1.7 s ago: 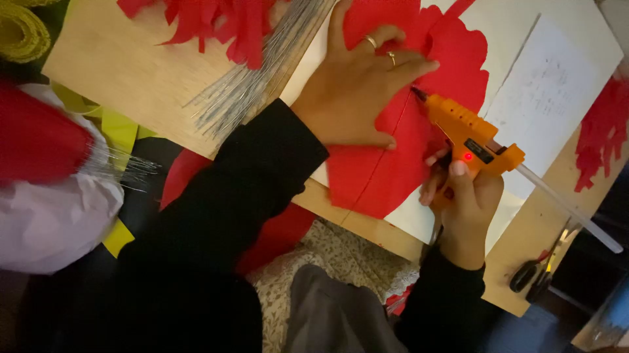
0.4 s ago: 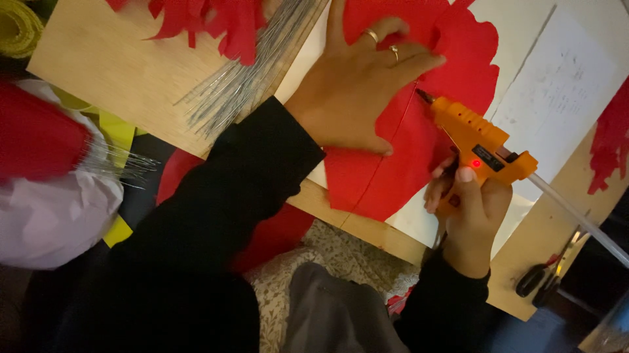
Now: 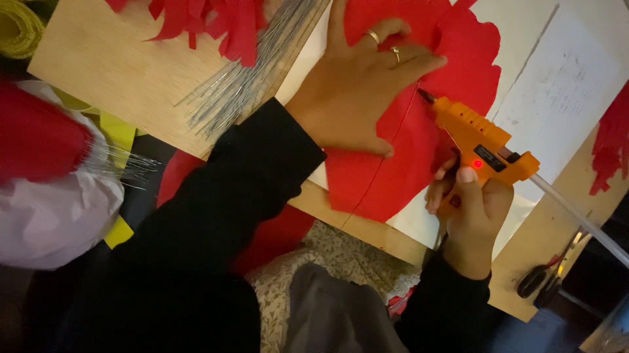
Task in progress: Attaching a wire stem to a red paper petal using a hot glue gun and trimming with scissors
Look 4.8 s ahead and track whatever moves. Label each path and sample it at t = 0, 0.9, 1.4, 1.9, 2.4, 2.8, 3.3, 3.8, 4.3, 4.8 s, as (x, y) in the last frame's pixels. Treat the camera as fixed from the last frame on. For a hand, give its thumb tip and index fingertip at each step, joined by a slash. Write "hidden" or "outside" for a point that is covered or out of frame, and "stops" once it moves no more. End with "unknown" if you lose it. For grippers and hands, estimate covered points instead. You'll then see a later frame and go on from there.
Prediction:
orange hot glue gun: (482, 148) (480, 152) (477, 154) (476, 153) (479, 155) (479, 157) stops
right hand: (464, 170)/(462, 146) (463, 173)/(455, 158) (461, 175)/(455, 156) (458, 172)/(453, 170) (463, 174)/(450, 169) (461, 176)/(456, 155) (460, 179)/(451, 168) (463, 179)/(451, 172) (460, 178)/(454, 163) (462, 178)/(449, 178)

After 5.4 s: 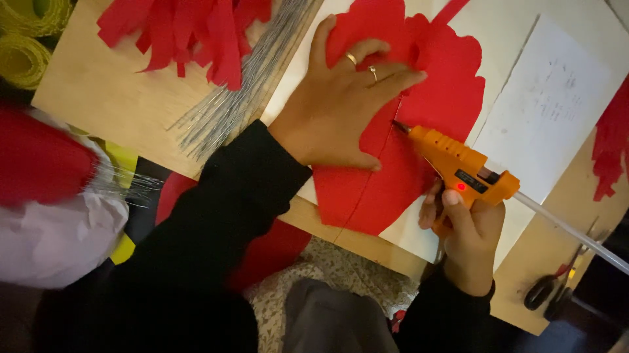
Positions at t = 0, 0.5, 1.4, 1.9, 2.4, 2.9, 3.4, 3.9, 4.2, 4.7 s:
orange hot glue gun: (463, 171) (481, 182) (463, 176) (463, 177) (461, 191) (455, 188) (454, 186) (453, 187) (453, 187) (454, 195)
right hand: (450, 193)/(444, 177) (463, 204)/(454, 190) (446, 200)/(429, 199) (447, 199)/(433, 193) (441, 213)/(431, 206) (436, 210)/(419, 209) (436, 208)/(418, 211) (437, 208)/(417, 218) (437, 207)/(416, 212) (436, 216)/(421, 211)

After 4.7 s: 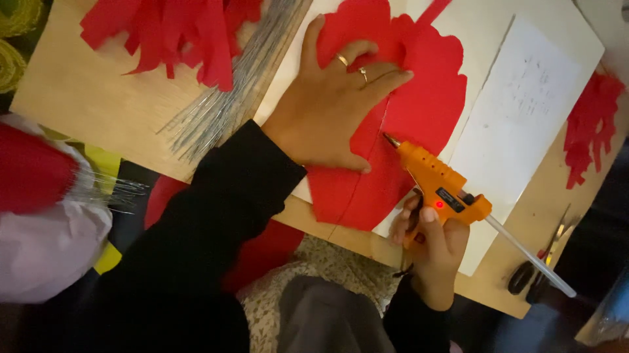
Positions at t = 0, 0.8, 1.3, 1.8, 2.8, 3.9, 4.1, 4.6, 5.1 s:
orange hot glue gun: (442, 189) (442, 188) (442, 189) (441, 191) (440, 189) (439, 188) (442, 188) (438, 190) (514, 190)
right hand: (426, 210)/(411, 205) (424, 210)/(410, 207) (423, 213)/(415, 200) (425, 212)/(412, 208) (422, 210)/(408, 214) (424, 209)/(407, 220) (425, 211)/(407, 210) (423, 213)/(407, 214) (526, 214)/(476, 196)

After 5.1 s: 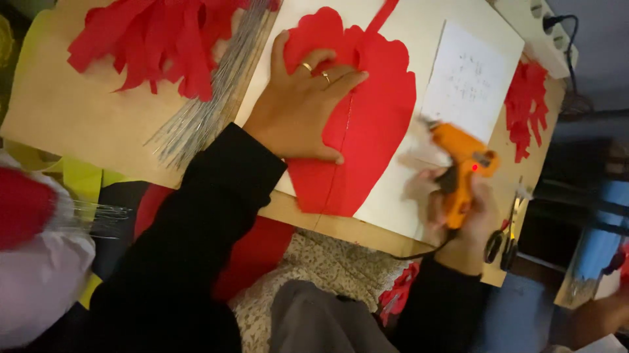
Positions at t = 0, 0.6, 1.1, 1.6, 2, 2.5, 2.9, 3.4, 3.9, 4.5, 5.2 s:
orange hot glue gun: (464, 162) (469, 137) (476, 137) stops
narrow red paper strip: (372, 31) (372, 31) (373, 27) (364, 141) (352, 146) (355, 145) (346, 147) stops
left hand: (339, 166)/(362, 72) (337, 171)/(374, 56) (343, 165)/(358, 42) (341, 166)/(349, 80) (343, 164)/(352, 85) (354, 128)/(347, 97) (350, 147)/(357, 84) (345, 155)/(361, 76) (346, 155)/(359, 73) (345, 169)/(360, 72) (343, 173)/(357, 69)
right hand: (476, 179)/(436, 172) (480, 116)/(480, 149) (356, 84)/(375, 98) (359, 145)/(360, 133) (347, 159)/(344, 145) (341, 175)/(338, 158) (389, 209)/(370, 195) (367, 145)/(352, 115) (371, 125)/(358, 84) (352, 141)/(349, 117) (369, 122)/(352, 87)

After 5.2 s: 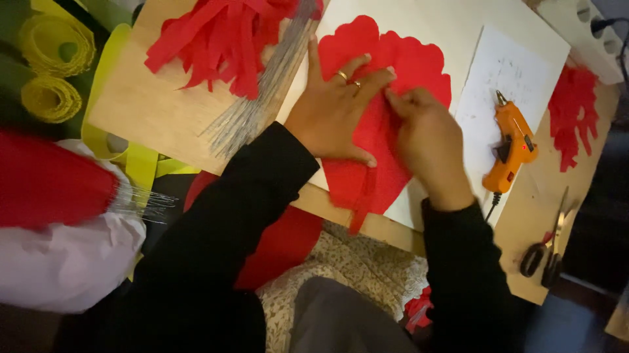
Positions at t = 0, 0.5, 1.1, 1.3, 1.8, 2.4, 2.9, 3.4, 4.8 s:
orange hot glue gun: (514, 141) (514, 141) (514, 141) (514, 141) (514, 141) (514, 141) (514, 141) (514, 141) (560, 163)
narrow red paper strip: (376, 142) (376, 142) (376, 142) (376, 142) (376, 142) (376, 142) (378, 150) (379, 152) (387, 96)
left hand: (374, 171)/(391, 71) (376, 170)/(392, 68) (377, 168)/(391, 84) (376, 173)/(391, 82) (378, 166)/(389, 127) (377, 175)/(387, 126) (371, 199)/(389, 125) (360, 156)/(387, 110) (364, 190)/(392, 119)
right hand: (401, 122)/(386, 88) (409, 113)/(389, 76) (375, 151)/(384, 139) (391, 173)/(381, 142) (332, 242)/(337, 244) (368, 258)/(359, 248) (397, 232)/(375, 228) (431, 202)/(395, 186) (531, 209)/(532, 184)

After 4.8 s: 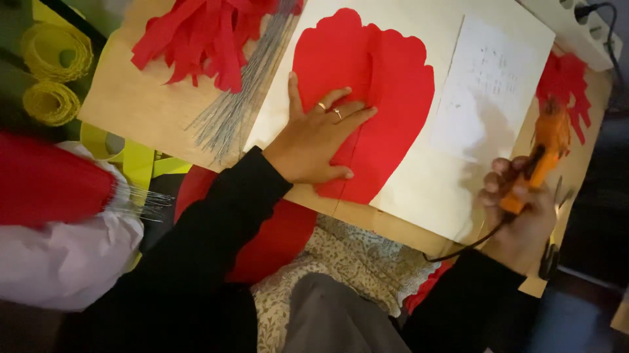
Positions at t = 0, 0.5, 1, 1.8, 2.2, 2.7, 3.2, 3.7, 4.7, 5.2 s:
orange hot glue gun: (545, 147) (431, 156) (420, 156) (416, 156) (417, 162) (416, 162) (412, 159) (416, 166) stops
right hand: (517, 192)/(517, 168) (422, 184)/(410, 179) (414, 178)/(401, 178) (409, 177)/(397, 177) (407, 184)/(396, 184) (405, 184)/(396, 181) (403, 180)/(389, 185) (407, 187)/(394, 192) (407, 188)/(395, 189) (406, 191)/(396, 194)

